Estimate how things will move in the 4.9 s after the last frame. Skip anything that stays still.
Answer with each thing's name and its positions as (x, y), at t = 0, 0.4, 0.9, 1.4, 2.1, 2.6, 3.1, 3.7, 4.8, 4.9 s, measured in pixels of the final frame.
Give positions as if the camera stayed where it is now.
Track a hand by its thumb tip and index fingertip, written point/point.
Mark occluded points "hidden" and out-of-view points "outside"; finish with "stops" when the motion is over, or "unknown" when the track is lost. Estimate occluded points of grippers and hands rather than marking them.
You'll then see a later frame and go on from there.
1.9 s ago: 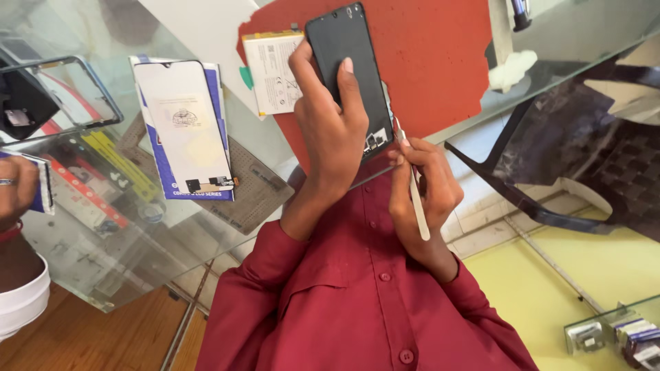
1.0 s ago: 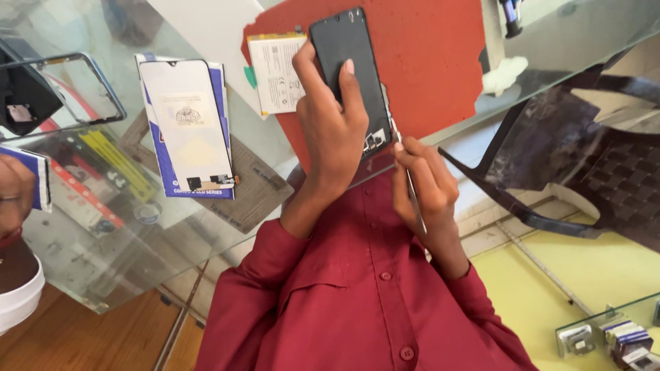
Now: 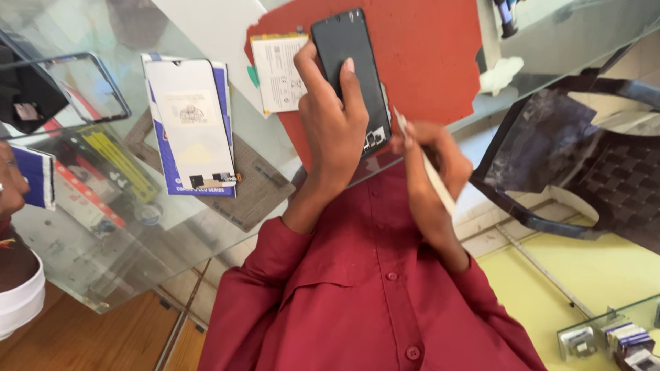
curved metal tweezers: (426, 163) (420, 141) (419, 141) (418, 161) (409, 145) (416, 153) (414, 154) (398, 152) (422, 149) (423, 151)
right hand: (410, 136)/(405, 132) (407, 120)/(404, 114) (404, 115)/(401, 110) (403, 120)/(401, 118) (396, 120)/(397, 114) (401, 132)/(403, 119) (400, 136)/(406, 129) (390, 132)/(390, 136) (410, 128)/(418, 133) (411, 130)/(418, 135)

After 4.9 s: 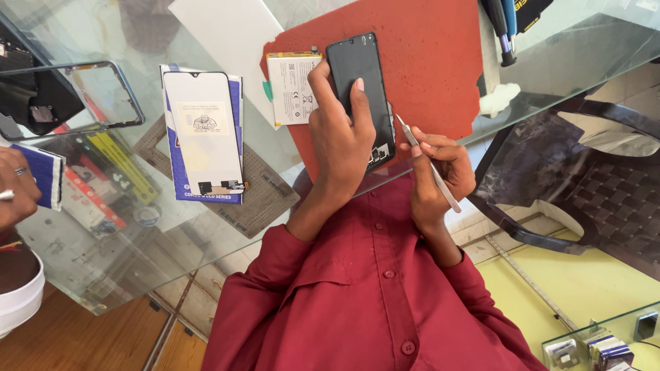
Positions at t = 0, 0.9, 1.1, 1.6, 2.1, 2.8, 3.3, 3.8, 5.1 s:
curved metal tweezers: (429, 165) (422, 158) (421, 160) (422, 153) (424, 148) (416, 152) (416, 169) (414, 170) (435, 145)
right hand: (418, 145)/(425, 150) (411, 141)/(413, 147) (412, 138)/(413, 141) (411, 132)/(414, 136) (413, 124)/(415, 129) (407, 135)/(408, 143) (408, 134)/(408, 143) (405, 134)/(406, 141) (418, 125)/(421, 127)

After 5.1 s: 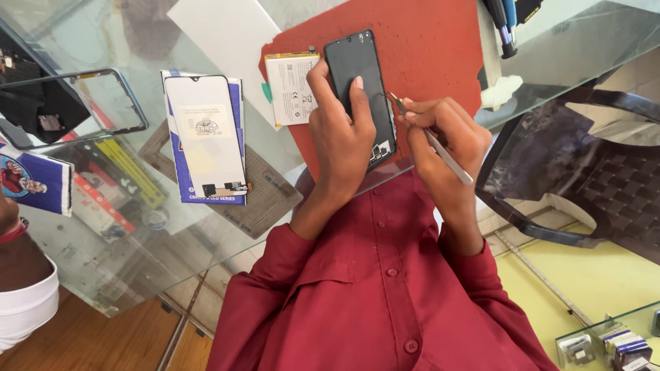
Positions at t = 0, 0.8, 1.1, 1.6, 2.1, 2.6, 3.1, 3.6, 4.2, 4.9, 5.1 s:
black phone chassis: (360, 103) (361, 103) (361, 103) (361, 105) (359, 106) (358, 108) (360, 111) (360, 113) (381, 135) (407, 136) (409, 137)
curved metal tweezers: (433, 141) (431, 140) (425, 130) (413, 132) (404, 124) (402, 106) (410, 95) (429, 81) (461, 99) (477, 103) (478, 103)
left hand: (358, 81)/(337, 59) (357, 81)/(337, 59) (358, 81)/(337, 59) (358, 84)/(336, 60) (358, 83)/(335, 61) (356, 83)/(333, 61) (354, 85)/(332, 64) (353, 88)/(332, 65) (375, 104)/(360, 90) (398, 110)/(379, 99) (400, 111)/(379, 100)
right hand: (416, 121)/(418, 123) (414, 123)/(416, 123) (410, 110)/(412, 113) (401, 107)/(405, 115) (396, 104)/(394, 103) (388, 76)/(390, 80) (393, 69)/(397, 75) (409, 62)/(416, 64) (437, 85)/(441, 73) (453, 85)/(456, 81) (453, 85)/(456, 82)

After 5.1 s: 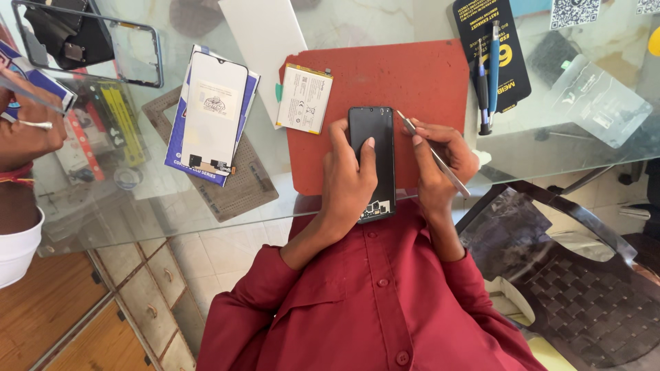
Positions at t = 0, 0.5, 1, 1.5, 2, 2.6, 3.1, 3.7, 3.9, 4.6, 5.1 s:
black phone chassis: (371, 165) (374, 165) (370, 159) (368, 161) (374, 185) (369, 207) (389, 237) (402, 272) (391, 236) (363, 154) (360, 138)
curved metal tweezers: (434, 155) (433, 155) (428, 151) (444, 149) (454, 145) (409, 181) (463, 207) (515, 164) (466, 159) (434, 152) (412, 134)
left hand: (370, 140)/(356, 126) (372, 139)/(358, 126) (369, 133)/(354, 118) (366, 135)/(352, 122) (375, 165)/(360, 141) (374, 185)/(360, 161) (387, 219)/(376, 187) (387, 270)/(370, 222) (376, 225)/(362, 185) (360, 133)/(348, 121) (357, 124)/(346, 112)
right hand: (418, 134)/(421, 131) (419, 135)/(421, 132) (415, 130)/(414, 130) (430, 131)/(436, 126) (421, 137)/(430, 123) (398, 163)/(408, 154) (449, 156)/(453, 151) (562, 166)/(490, 138) (447, 137)/(445, 128) (408, 125)/(406, 111) (397, 115)/(403, 102)

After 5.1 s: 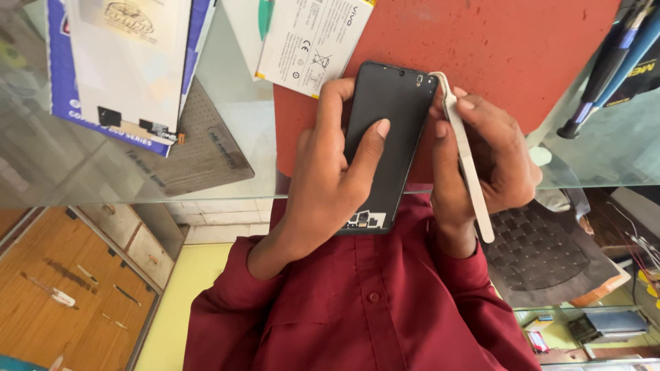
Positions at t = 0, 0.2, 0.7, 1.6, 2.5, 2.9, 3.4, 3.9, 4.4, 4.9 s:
black phone chassis: (382, 147) (380, 147) (384, 148) (395, 144) (382, 146) stops
curved metal tweezers: (464, 157) (458, 158) (432, 163) (444, 167) (477, 150) (476, 155) (464, 155) (463, 156) stops
left hand: (382, 123)/(366, 94) (383, 122)/(367, 94) (386, 127)/(368, 96) (392, 139)/(369, 102) (384, 124)/(369, 89) stops
right hand: (447, 114)/(467, 101) (441, 115)/(458, 107) (430, 121)/(433, 117) (435, 123)/(447, 124) (446, 99)/(465, 113) (451, 98)/(464, 114) (442, 106)/(455, 118) (443, 102)/(446, 110) (438, 112)/(446, 117) (437, 118)/(452, 125)

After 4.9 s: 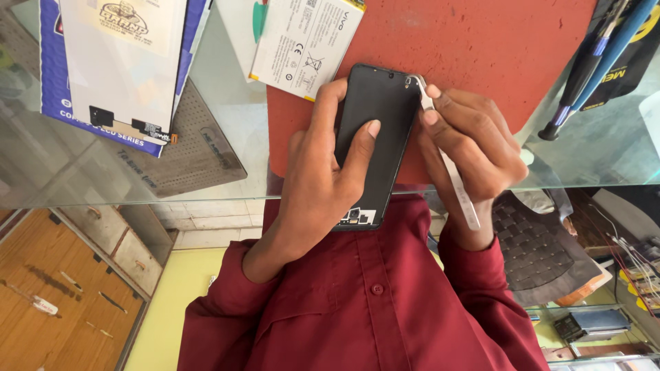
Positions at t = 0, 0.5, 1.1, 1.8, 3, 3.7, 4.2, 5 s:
black phone chassis: (371, 147) (371, 149) (372, 202) (382, 215) (400, 110) (406, 154) (395, 171) (394, 138)
curved metal tweezers: (445, 155) (445, 156) (477, 157) (481, 171) (474, 215) (462, 209) (458, 213) (466, 220)
left hand: (375, 122)/(359, 88) (375, 124)/(359, 91) (381, 176)/(375, 139) (399, 193)/(393, 149) (405, 102)/(362, 50) (416, 180)/(365, 167) (409, 194)/(346, 177) (394, 121)/(352, 93)
right hand: (424, 119)/(439, 125) (419, 108)/(431, 119) (435, 146)/(455, 128) (467, 148)/(476, 138) (459, 183)/(467, 163) (437, 181)/(445, 182) (451, 192)/(452, 190) (455, 195)/(465, 176)

